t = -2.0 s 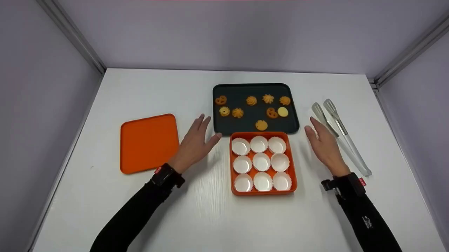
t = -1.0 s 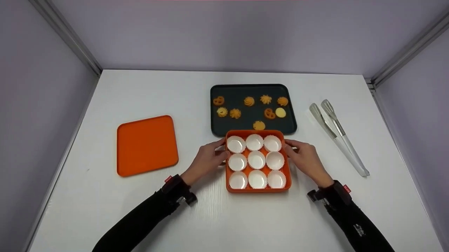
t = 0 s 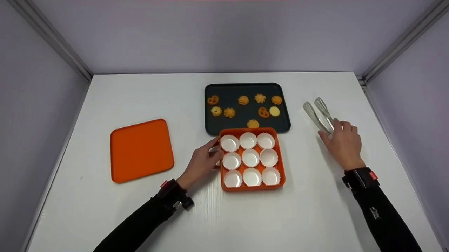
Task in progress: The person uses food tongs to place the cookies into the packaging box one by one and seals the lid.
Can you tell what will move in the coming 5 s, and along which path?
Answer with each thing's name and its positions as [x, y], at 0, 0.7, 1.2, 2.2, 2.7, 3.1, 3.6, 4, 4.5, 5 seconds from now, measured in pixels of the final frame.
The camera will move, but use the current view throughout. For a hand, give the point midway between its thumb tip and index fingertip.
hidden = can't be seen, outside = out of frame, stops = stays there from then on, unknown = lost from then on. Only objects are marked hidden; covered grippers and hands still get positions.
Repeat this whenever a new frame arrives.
metal food tongs: [333, 133] [334, 134] [310, 123] [286, 114] [288, 115] [289, 115] [288, 116] [289, 116] [290, 118] [292, 130]
star-shaped golden cookie: [260, 98] [260, 98] [260, 98] [260, 98] [260, 98] [260, 98] [261, 99] [261, 99] [260, 99] [255, 110]
left hand: [221, 143] [222, 147] [224, 150] stops
right hand: [327, 127] [331, 133] [309, 123] [284, 116] [285, 116] [287, 117] [286, 116] [285, 116] [287, 118] [287, 131]

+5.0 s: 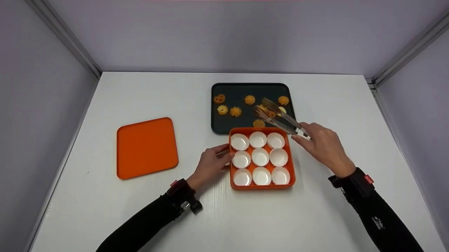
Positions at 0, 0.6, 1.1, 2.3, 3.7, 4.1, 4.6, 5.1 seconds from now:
metal food tongs: [298, 131] [289, 148] [281, 152] [293, 137] [304, 126] [298, 120] [296, 123] [295, 124]
star-shaped golden cookie: [262, 110] [246, 133] [240, 140] [237, 145] stops
round ridged golden cookie: [259, 124] [259, 124] [259, 124] [259, 124] [258, 123] [257, 115] stops
right hand: [294, 132] [283, 151] [276, 156] [289, 140] [298, 130] [295, 122] [291, 125] [291, 126]

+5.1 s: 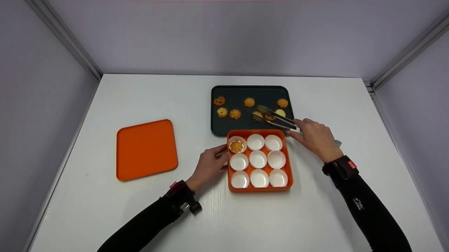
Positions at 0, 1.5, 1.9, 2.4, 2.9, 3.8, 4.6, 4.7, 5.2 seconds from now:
metal food tongs: [294, 126] [297, 127] [302, 130] [302, 141] [300, 152] [298, 154] [308, 132] [308, 130] [302, 132]
round ridged golden cookie: [257, 116] [262, 113] [262, 114] [258, 125] [256, 139] [256, 142] [254, 145] stops
right hand: [290, 128] [293, 128] [298, 132] [297, 142] [296, 154] [293, 156] [307, 135] [308, 133] [301, 134]

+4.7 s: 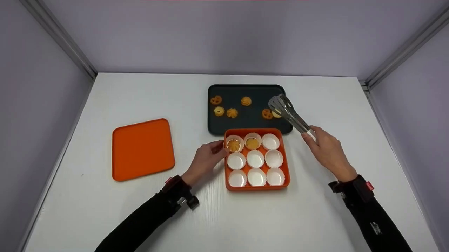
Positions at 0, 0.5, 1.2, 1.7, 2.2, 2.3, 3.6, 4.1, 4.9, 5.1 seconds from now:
metal food tongs: [304, 129] [299, 131] [297, 130] [291, 130] [295, 132] [295, 132] [305, 137] [313, 141] [314, 150] [313, 150]
pretzel-shaped cookie: [267, 113] [267, 113] [267, 113] [262, 114] [263, 114] [263, 114] [272, 115] [273, 118] [270, 138] [269, 139]
right hand: [305, 131] [297, 133] [294, 131] [288, 132] [291, 133] [290, 133] [301, 138] [309, 142] [312, 154] [310, 153]

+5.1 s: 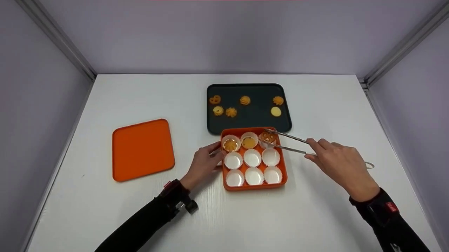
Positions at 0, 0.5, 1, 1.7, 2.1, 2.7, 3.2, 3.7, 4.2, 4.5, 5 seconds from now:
metal food tongs: [310, 148] [308, 148] [307, 147] [315, 130] [311, 129] [308, 129] [307, 129] [306, 129] [308, 131] [309, 133] [311, 137]
right hand: [308, 151] [307, 150] [305, 149] [312, 133] [309, 131] [306, 130] [305, 130] [303, 131] [305, 133] [307, 135] [309, 138]

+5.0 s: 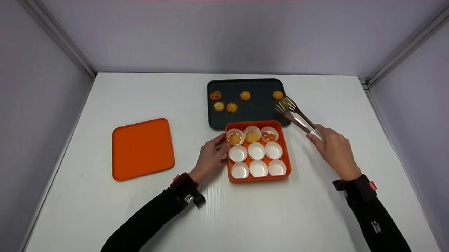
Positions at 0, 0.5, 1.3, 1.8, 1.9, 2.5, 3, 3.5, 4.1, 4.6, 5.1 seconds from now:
metal food tongs: [312, 130] [314, 133] [297, 149] [286, 162] [285, 162] [281, 161] [281, 160] [279, 160] [281, 160] [292, 135] [288, 114]
smooth pale yellow cookie: [283, 106] [282, 108] [258, 128] [241, 149] [240, 150] [239, 150] [237, 152] stops
right hand: [311, 131] [311, 134] [296, 152] [283, 163] [282, 164] [280, 163] [280, 165] [278, 165] [280, 163] [289, 137] [286, 114]

